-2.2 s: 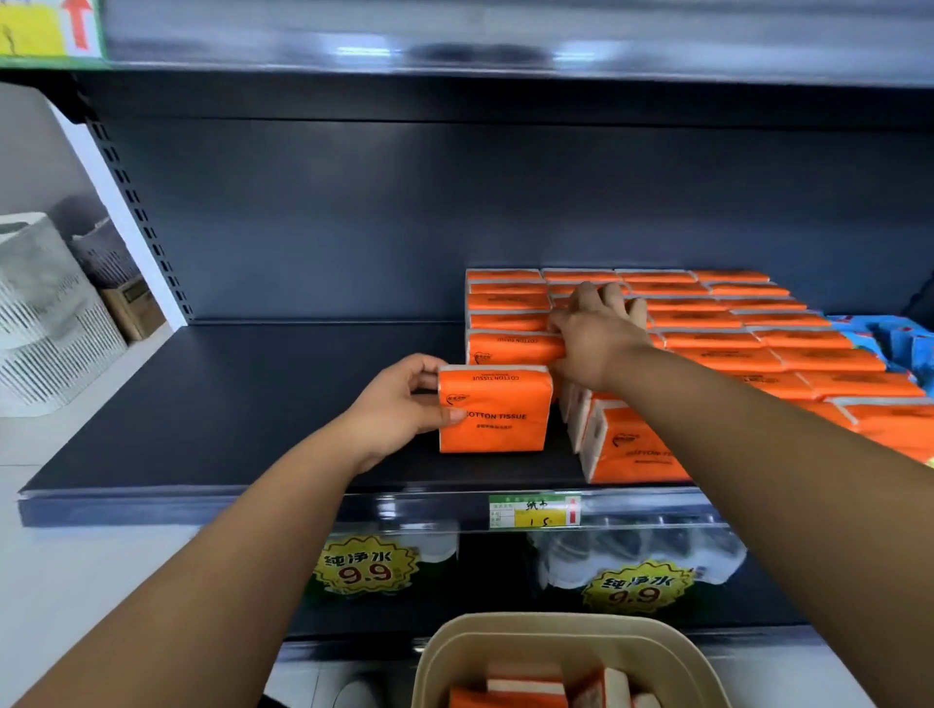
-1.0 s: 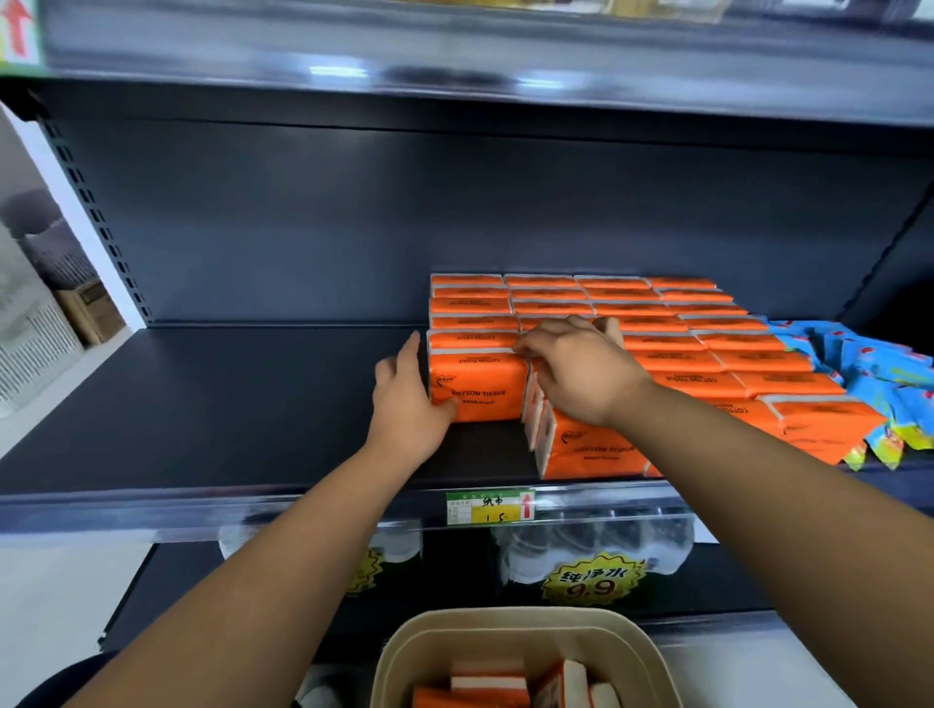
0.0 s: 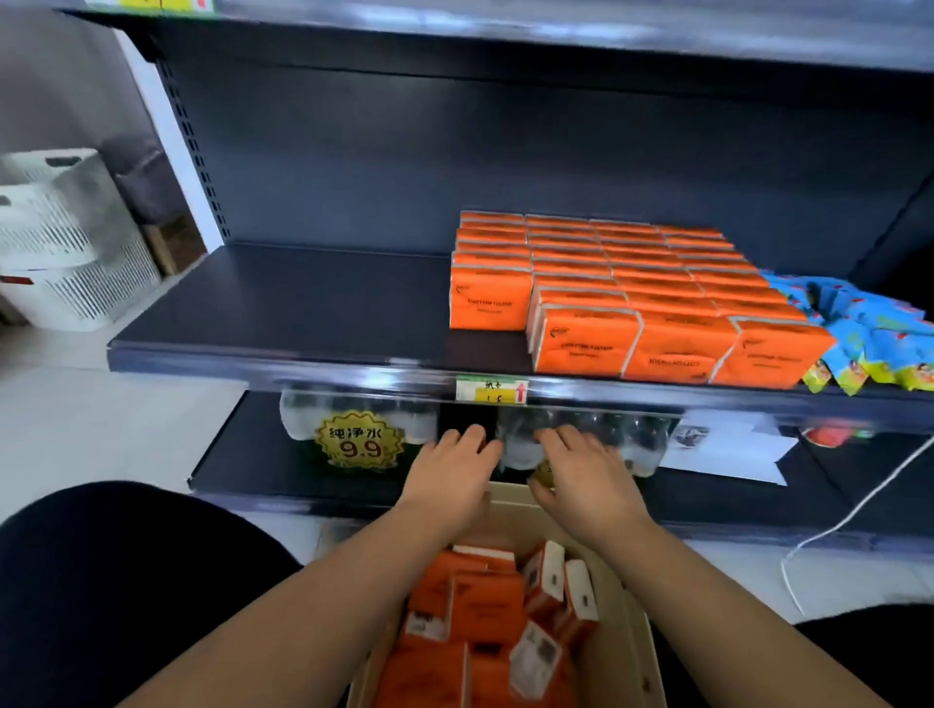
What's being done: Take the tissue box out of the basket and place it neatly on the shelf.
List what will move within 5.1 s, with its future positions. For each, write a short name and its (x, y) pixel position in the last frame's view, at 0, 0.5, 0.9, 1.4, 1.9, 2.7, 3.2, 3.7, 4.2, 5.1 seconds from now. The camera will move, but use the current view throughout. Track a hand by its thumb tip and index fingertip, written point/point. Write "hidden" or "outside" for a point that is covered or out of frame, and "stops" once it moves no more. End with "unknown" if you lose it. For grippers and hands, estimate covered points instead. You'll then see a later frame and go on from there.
orange tissue pack: (423, 677) (423, 677) (423, 677) (435, 685) (433, 692) (451, 648) (465, 567) (440, 402) (495, 299) (488, 292)
orange tissue pack: (504, 686) (504, 686) (504, 686) (511, 703) (508, 696) (547, 644) (565, 576) (560, 464) (550, 410) (478, 337)
left hand: (484, 486)/(497, 440) (451, 617)/(459, 583) (450, 653)/(461, 619) (446, 704)/(464, 642) (431, 692)/(444, 658) (459, 643)/(467, 600) (483, 561)/(491, 523) (457, 398)/(468, 372) (503, 297)/(508, 266) (459, 286)/(460, 287)
right hand: (529, 471)/(533, 431) (513, 628)/(508, 578) (528, 683)/(521, 647) outside/(519, 686) outside/(529, 693) (562, 647)/(553, 602) (581, 587)/(572, 544) (597, 483)/(577, 441) (586, 427)/(569, 386) (503, 341)/(507, 295)

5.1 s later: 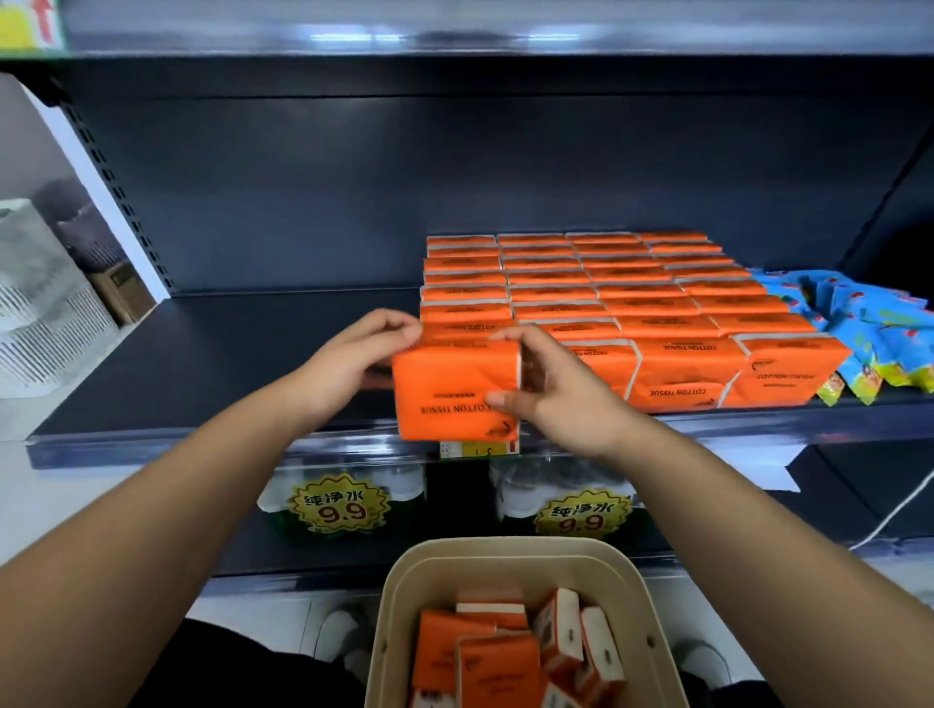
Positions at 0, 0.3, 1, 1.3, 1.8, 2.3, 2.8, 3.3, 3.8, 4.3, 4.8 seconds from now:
orange tissue pack: (457, 390) (442, 374) (470, 377) stops
orange tissue pack: (441, 645) (441, 645) (441, 645) (441, 645) (441, 645) (441, 645) (441, 645) (452, 648) (472, 660) (476, 609) (388, 444)
orange tissue pack: (499, 670) (499, 670) (499, 670) (499, 670) (499, 670) (499, 670) (499, 670) (496, 681) (509, 696) (495, 672) (413, 502)
left hand: (428, 338)/(430, 334) (415, 394)/(399, 354) (436, 396)/(412, 329) (454, 398)/(440, 336) (485, 426)/(470, 373) (476, 636)/(482, 577) (475, 687)/(474, 608) (459, 674)/(460, 608) (462, 686)/(460, 632) (462, 624)/(470, 575) (358, 473)/(389, 430)
right hand: (486, 397)/(485, 344) (471, 373)/(467, 320) (530, 370)/(495, 329) (506, 387)/(489, 333) (528, 439)/(531, 375) (544, 614)/(538, 567) (537, 698)/(518, 632) (536, 696)/(516, 627) outside/(515, 657) (542, 665)/(497, 626) (469, 512)/(432, 465)

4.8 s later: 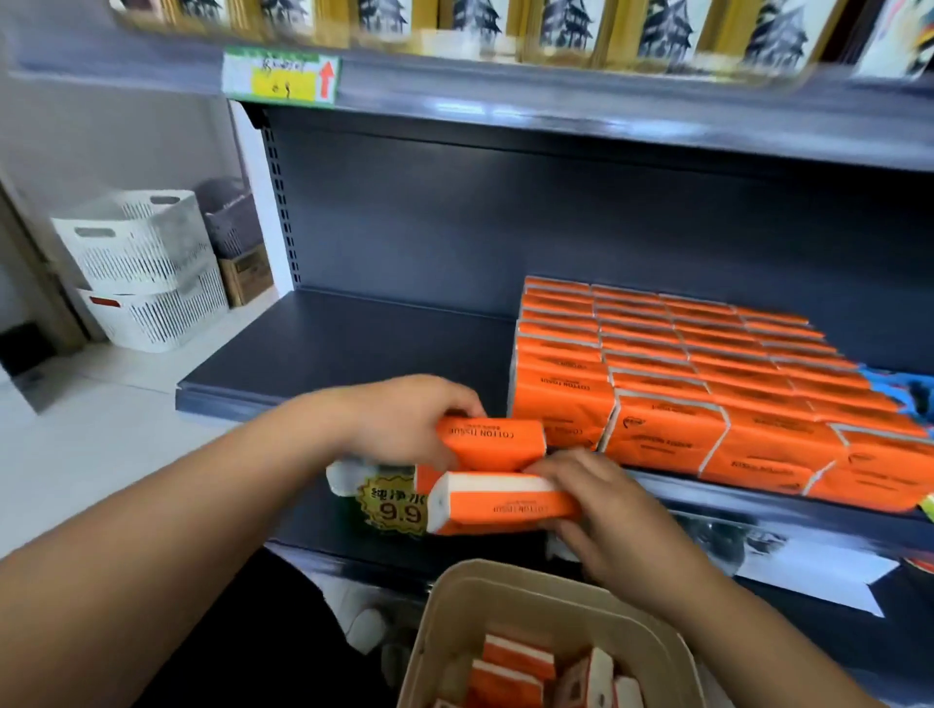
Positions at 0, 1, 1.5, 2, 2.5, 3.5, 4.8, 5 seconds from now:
orange tissue pack: (485, 447) (468, 263) (482, 271) (485, 271) (495, 275) stops
orange tissue pack: (501, 502) (469, 297) (483, 300) (485, 303) (493, 299) (484, 317) stops
left hand: (454, 467)/(484, 435) (445, 296)/(449, 277) (476, 312)/(479, 286) (457, 307)/(472, 296) (475, 288)/(481, 248) (599, 463)/(627, 427) outside/(577, 649) outside/(597, 657)
right hand: (544, 526)/(519, 474) (496, 291)/(491, 270) (508, 295)/(503, 280) (520, 291)/(510, 268) (546, 286)/(549, 259) (680, 477)/(682, 421) outside/(624, 683) outside/(610, 688)

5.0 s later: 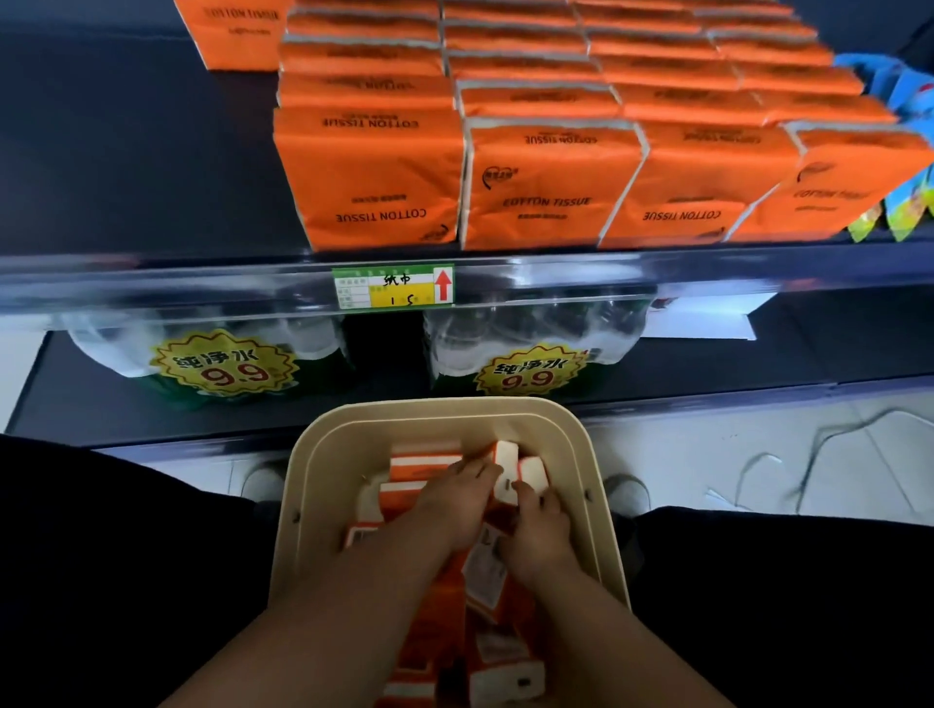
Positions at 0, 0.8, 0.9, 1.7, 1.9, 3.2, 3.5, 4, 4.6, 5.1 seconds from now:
orange tissue pack: (499, 473) (489, 472) (488, 474) (468, 468) (461, 470) (404, 506) (388, 469) (361, 337) (97, 14) (161, 88)
orange tissue pack: (531, 477) (513, 500) (514, 500) (494, 509) (500, 490) (468, 535) (471, 498) (466, 412) (219, 172) (132, 178)
left hand: (485, 514)/(502, 456) (480, 486)/(506, 458) (465, 491)/(494, 453) (479, 493)/(476, 464) (470, 490)/(469, 466) (398, 504)/(408, 468) (364, 457)/(385, 422) (289, 353)/(317, 297) outside (84, 81)/(49, 25)
right hand: (495, 529)/(517, 477) (494, 529)/(524, 486) (496, 527)/(523, 484) (500, 508)/(499, 542) (487, 502)/(478, 521) (475, 567)/(484, 515) (491, 538)/(467, 476) (477, 433)/(461, 347) (199, 144)/(151, 26) (118, 121)/(31, 46)

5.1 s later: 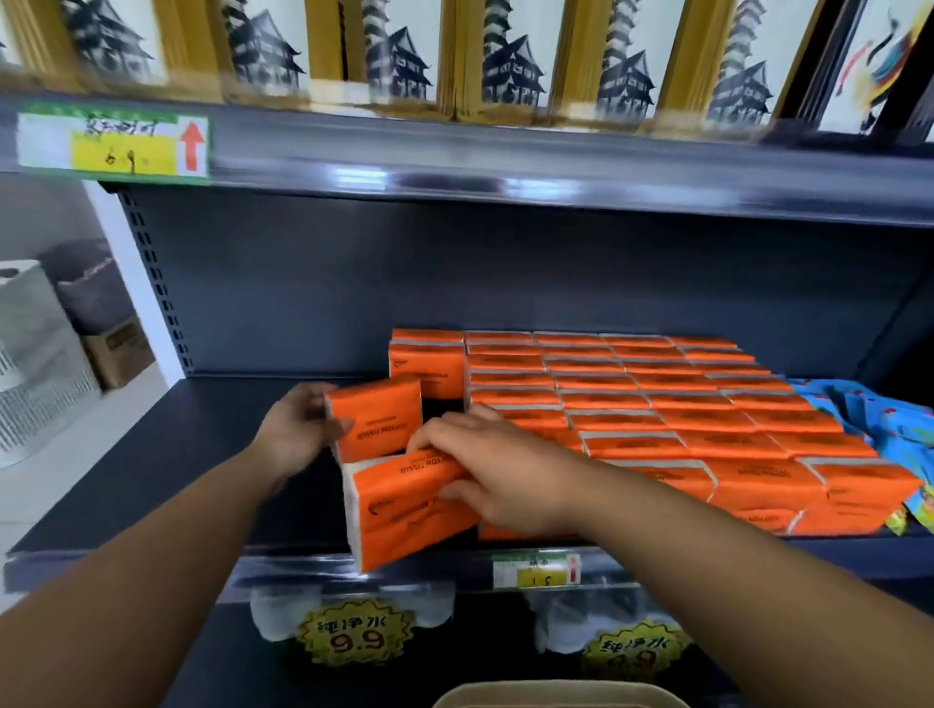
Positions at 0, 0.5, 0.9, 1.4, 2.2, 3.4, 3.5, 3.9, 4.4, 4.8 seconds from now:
orange tissue pack: (375, 419) (422, 389) (414, 361) stops
orange tissue pack: (412, 507) (413, 471) (392, 431) (404, 394) (422, 401) (421, 413) stops
left hand: (347, 425)/(335, 395) (389, 388)/(384, 354) (375, 388)/(380, 367) (359, 370)/(364, 379) (401, 427)/(389, 389) (605, 521)/(597, 484) (621, 577)/(610, 544) outside/(558, 677) outside outside
right hand: (434, 486)/(404, 453) (432, 461)/(409, 426) (409, 428)/(391, 393) (441, 385)/(409, 351) (444, 403)/(430, 354) (664, 501)/(667, 438) (675, 542)/(672, 479) outside/(634, 658) outside outside

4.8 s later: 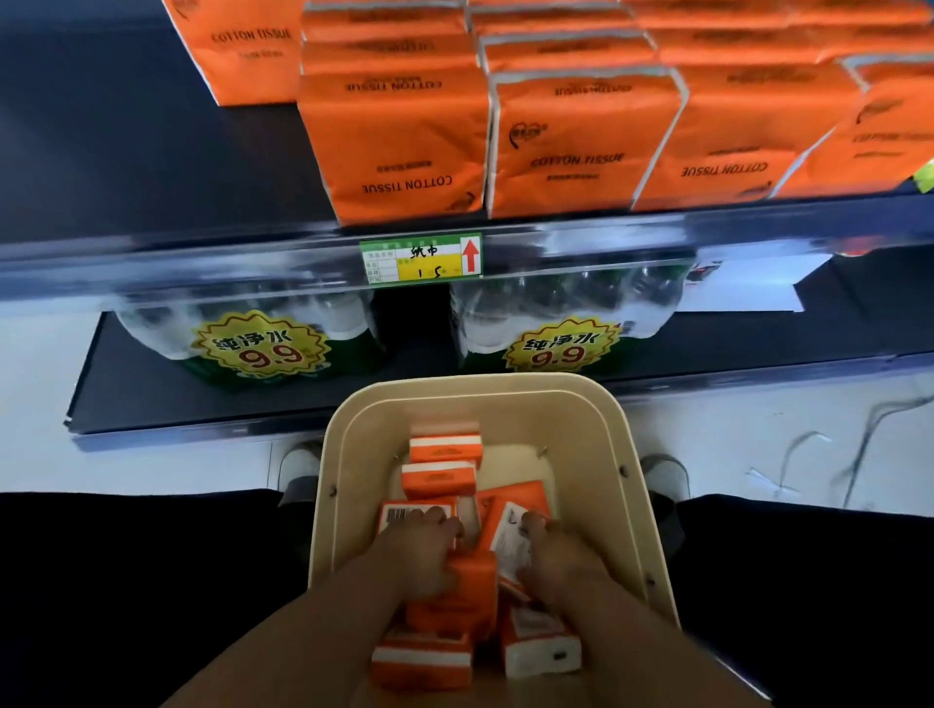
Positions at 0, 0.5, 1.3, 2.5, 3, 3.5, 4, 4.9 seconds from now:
orange tissue pack: (457, 593) (464, 570) (449, 520) (441, 495) (452, 450) (388, 333) outside outside
orange tissue pack: (509, 543) (513, 537) (504, 531) (503, 559) (500, 518) (452, 440) (122, 147) (122, 57)
left hand: (458, 574)/(462, 521) (460, 571)/(465, 532) (450, 557)/(436, 501) (431, 509)/(427, 466) (435, 460)/(442, 408) (360, 366)/(363, 297) outside (142, 73)/(135, 21)
right hand: (516, 566)/(524, 513) (492, 567)/(531, 553) (496, 557)/(505, 539) (519, 570)/(510, 528) (515, 505)/(500, 467) (482, 409)/(456, 351) (220, 154)/(175, 49) (189, 77)/(142, 8)

